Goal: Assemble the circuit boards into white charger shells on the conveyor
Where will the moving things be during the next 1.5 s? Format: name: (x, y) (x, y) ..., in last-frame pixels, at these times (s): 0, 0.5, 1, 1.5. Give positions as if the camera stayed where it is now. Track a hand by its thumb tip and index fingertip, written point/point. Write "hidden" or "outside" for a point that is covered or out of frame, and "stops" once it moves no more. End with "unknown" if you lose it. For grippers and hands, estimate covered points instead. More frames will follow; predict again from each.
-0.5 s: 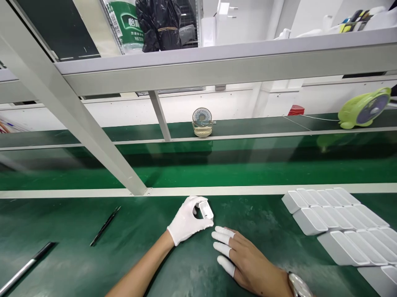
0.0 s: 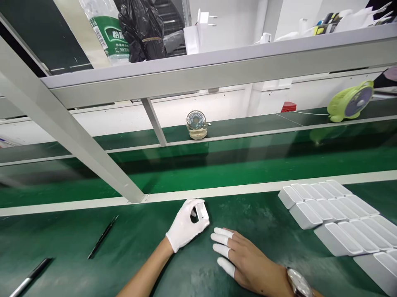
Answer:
small white charger shell: (202, 214) (202, 214) (198, 206) (197, 204)
left hand: (206, 221)/(205, 204) (209, 223)/(204, 206) (201, 215)/(196, 194) (199, 208)/(194, 194)

